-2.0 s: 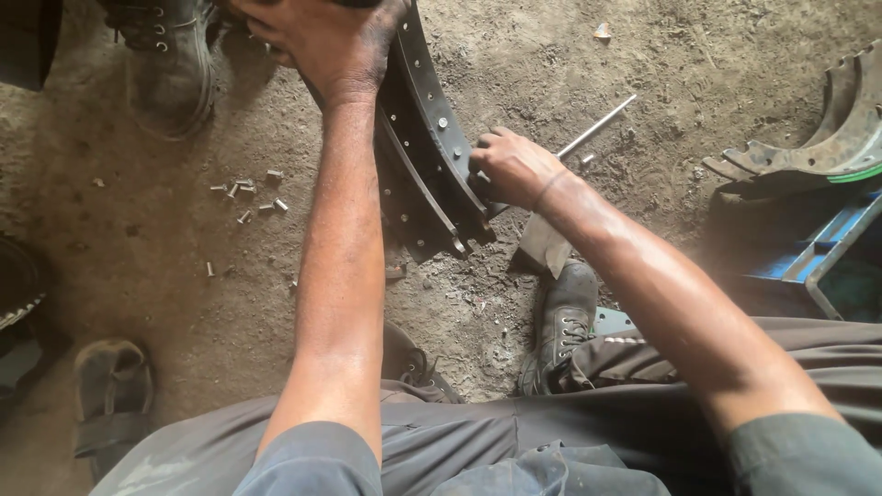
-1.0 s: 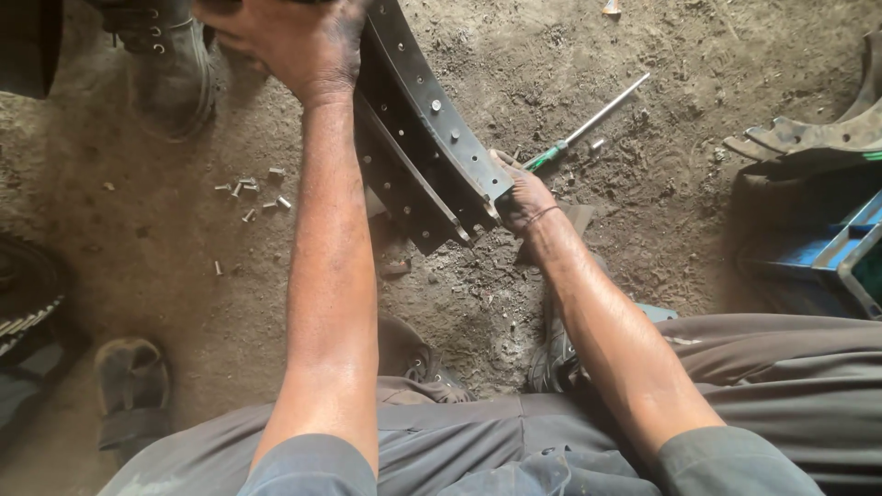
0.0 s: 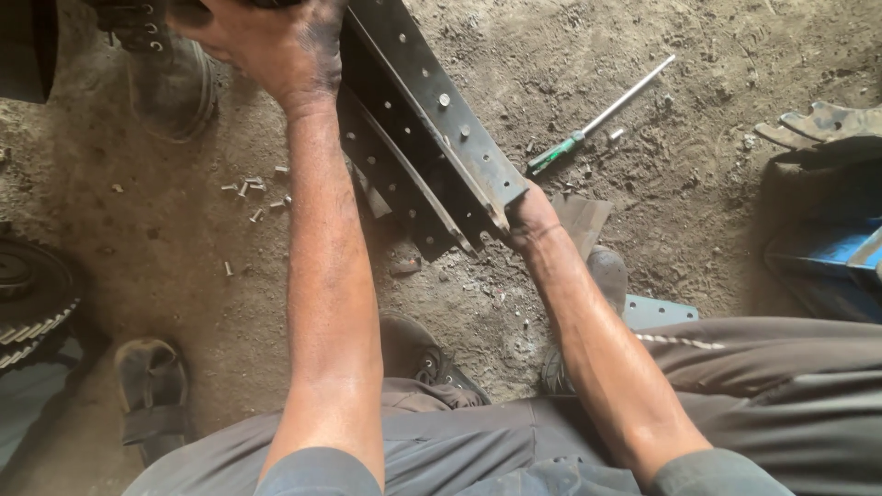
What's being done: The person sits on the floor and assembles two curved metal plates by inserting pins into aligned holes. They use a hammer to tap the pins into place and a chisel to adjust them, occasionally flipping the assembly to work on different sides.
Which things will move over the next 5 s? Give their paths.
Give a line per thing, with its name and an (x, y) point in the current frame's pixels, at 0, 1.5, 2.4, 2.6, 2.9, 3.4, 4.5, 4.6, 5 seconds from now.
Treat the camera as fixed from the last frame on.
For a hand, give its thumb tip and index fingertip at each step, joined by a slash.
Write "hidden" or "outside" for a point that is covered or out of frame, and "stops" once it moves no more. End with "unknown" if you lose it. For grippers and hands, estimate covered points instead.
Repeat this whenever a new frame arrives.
curved metal brake shoe: (413, 127) (193, 359) (290, 256) (286, 258) (295, 252) (290, 260) (298, 260) stops
left hand: outside/(174, 7) outside/(73, 387) (85, 449)/(152, 327) (64, 459)/(143, 329) (93, 449)/(154, 336) (111, 404)/(127, 330) (131, 391)/(142, 331) (134, 392)/(141, 332) (139, 389)/(141, 332)
right hand: (502, 165)/(487, 170) (417, 216)/(413, 225) (385, 161)/(384, 154) (382, 158)/(380, 145) (381, 161)/(383, 148) (423, 135)/(407, 147) (430, 140)/(420, 148) stops

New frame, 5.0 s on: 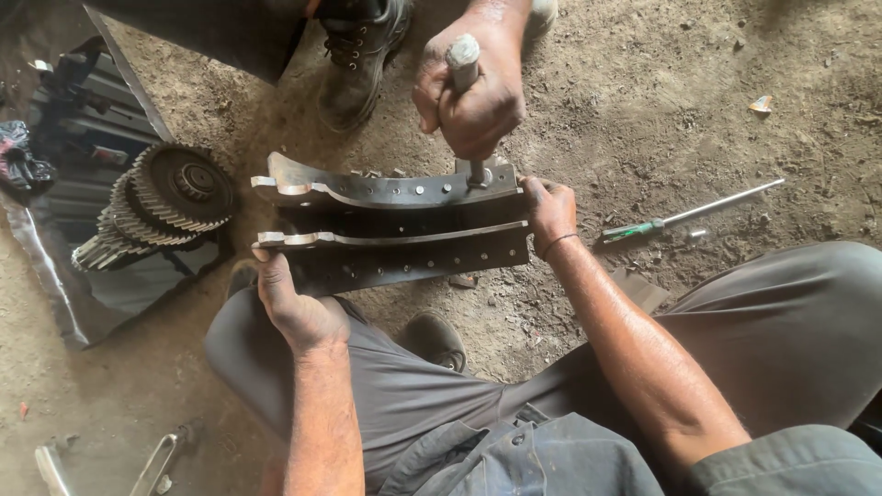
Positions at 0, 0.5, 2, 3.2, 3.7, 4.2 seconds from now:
curved metal brake shoe: (394, 225) (393, 225) (370, 229) (375, 228) (374, 230) (381, 227)
left hand: (270, 255)/(282, 223) (265, 257)/(281, 226) (267, 265)/(263, 241) (252, 266)/(261, 249) (259, 267)/(259, 250) (289, 268)/(279, 251)
right hand: (526, 180)/(516, 183) (527, 178)/(516, 181) (559, 169)/(556, 178) (509, 182)/(501, 178) (509, 183)/(502, 179) (500, 178)/(494, 183)

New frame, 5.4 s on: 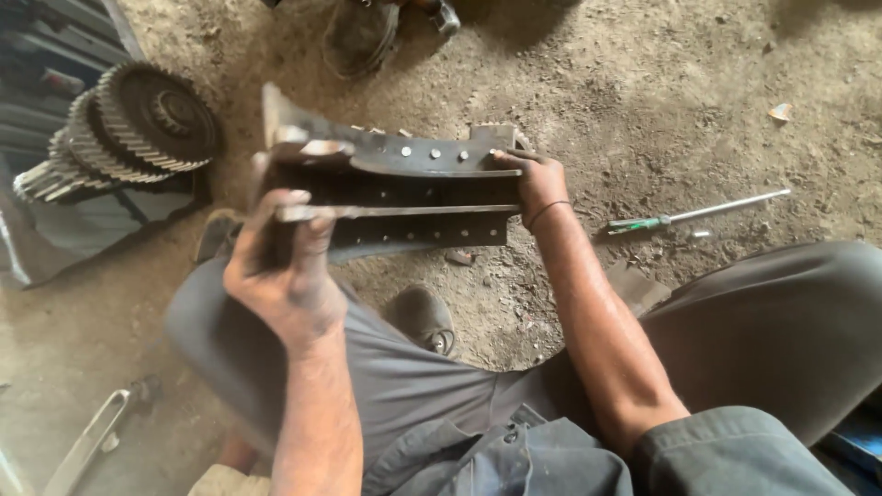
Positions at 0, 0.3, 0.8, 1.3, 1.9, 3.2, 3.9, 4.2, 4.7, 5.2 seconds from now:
curved metal brake shoe: (393, 190) (400, 183) (396, 183) (398, 180) (397, 179) (394, 182) (392, 178) (380, 179) (342, 177) (350, 183)
left hand: (319, 217)/(292, 196) (321, 179)/(294, 158) (318, 171)/(281, 153) (314, 167)/(279, 146) (314, 172)/(284, 154) (311, 173)/(278, 154) (312, 174)/(285, 156) (310, 184)/(278, 168) (296, 194)/(261, 171) (300, 201)/(269, 185)
right hand: (499, 154)/(499, 149) (529, 149)/(507, 155) (539, 152)/(512, 160) (551, 160)/(522, 170) (546, 167)/(525, 173) (543, 168)/(526, 178) (546, 165)/(524, 176) (502, 115)/(501, 99) (399, 153)/(405, 144) (541, 113)/(545, 106)

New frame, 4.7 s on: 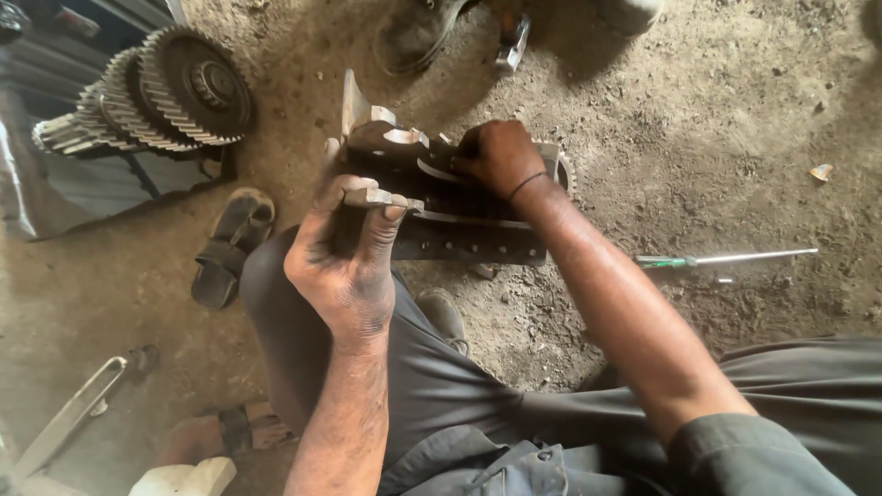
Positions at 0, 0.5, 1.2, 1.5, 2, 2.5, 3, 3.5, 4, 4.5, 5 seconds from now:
curved metal brake shoe: (441, 197) (447, 205) (455, 206) (502, 203) (546, 214) (535, 210) (529, 207) (531, 210) (528, 208) (537, 206) (495, 235)
left hand: (393, 207)/(360, 178) (395, 214)/(365, 193) (417, 220)/(382, 190) (425, 237)/(402, 192) (449, 175)/(439, 157) (411, 167)/(410, 163) (411, 159)/(410, 161) (407, 161)/(404, 160) (404, 156)/(401, 160) (416, 156)/(413, 159) (360, 177)/(363, 180)
right hand: (455, 163)/(461, 155) (609, 151)/(614, 145) (582, 198)/(550, 191) (650, 216)/(620, 210) (683, 241)/(662, 238) (647, 206)/(620, 202) (635, 210)/(609, 199) (637, 213)/(609, 202) (635, 224)/(605, 212) (649, 218)/(614, 204) (635, 232)/(592, 218)

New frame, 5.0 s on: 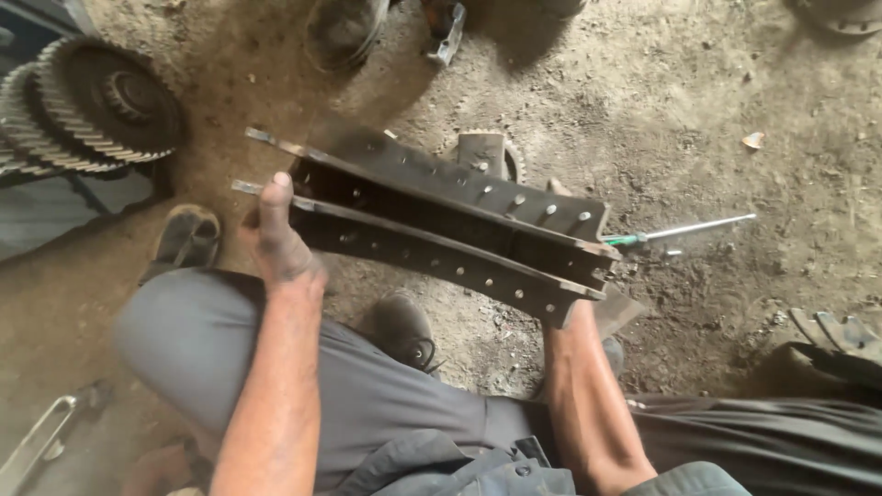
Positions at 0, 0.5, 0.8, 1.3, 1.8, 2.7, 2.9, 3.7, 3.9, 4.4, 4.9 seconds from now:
curved metal brake shoe: (438, 220) (447, 205) (448, 195) stops
left hand: (278, 179)/(285, 180) (297, 167)/(303, 166) (297, 165)/(308, 162) (298, 162)/(308, 167) (310, 169)/(318, 166) (306, 170)/(313, 166) (307, 168)/(316, 168) (309, 168)/(323, 172) (307, 167)/(320, 171) stops
right hand: (582, 199)/(542, 189) (577, 169)/(535, 165) (578, 162)/(536, 159) (578, 160)/(533, 158) (626, 189)/(571, 184) (593, 207)/(572, 193) (594, 211)/(573, 195) (596, 206)/(572, 192) stops

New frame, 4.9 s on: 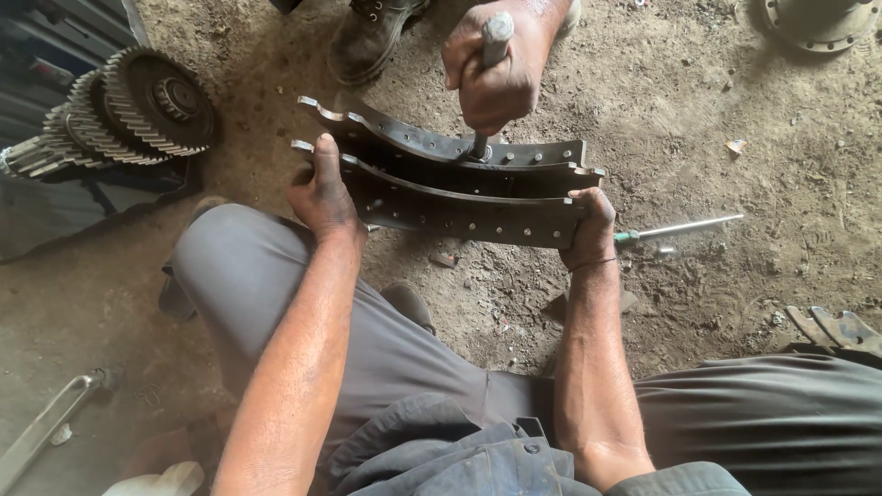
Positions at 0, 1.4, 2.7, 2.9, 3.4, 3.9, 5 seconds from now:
curved metal brake shoe: (444, 176) (324, 306) (593, 204) (584, 194) (562, 175) (575, 223) (558, 263)
gray perforated brake lining plate: hidden hidden (642, 408) (642, 408) (642, 408) (599, 448) (651, 210)
left hand: (325, 139)/(332, 155) (297, 254)/(329, 238) (569, 160)/(573, 162) (556, 160)/(560, 157) (532, 169)/(526, 154) (543, 197)/(536, 203) (602, 204)/(584, 171)
right hand: (581, 191)/(562, 186) (687, 298)/(614, 231) (636, 225)/(613, 223) (621, 212)/(603, 213) (790, 430)/(802, 435) (590, 470)/(594, 486) (675, 245)/(676, 223)

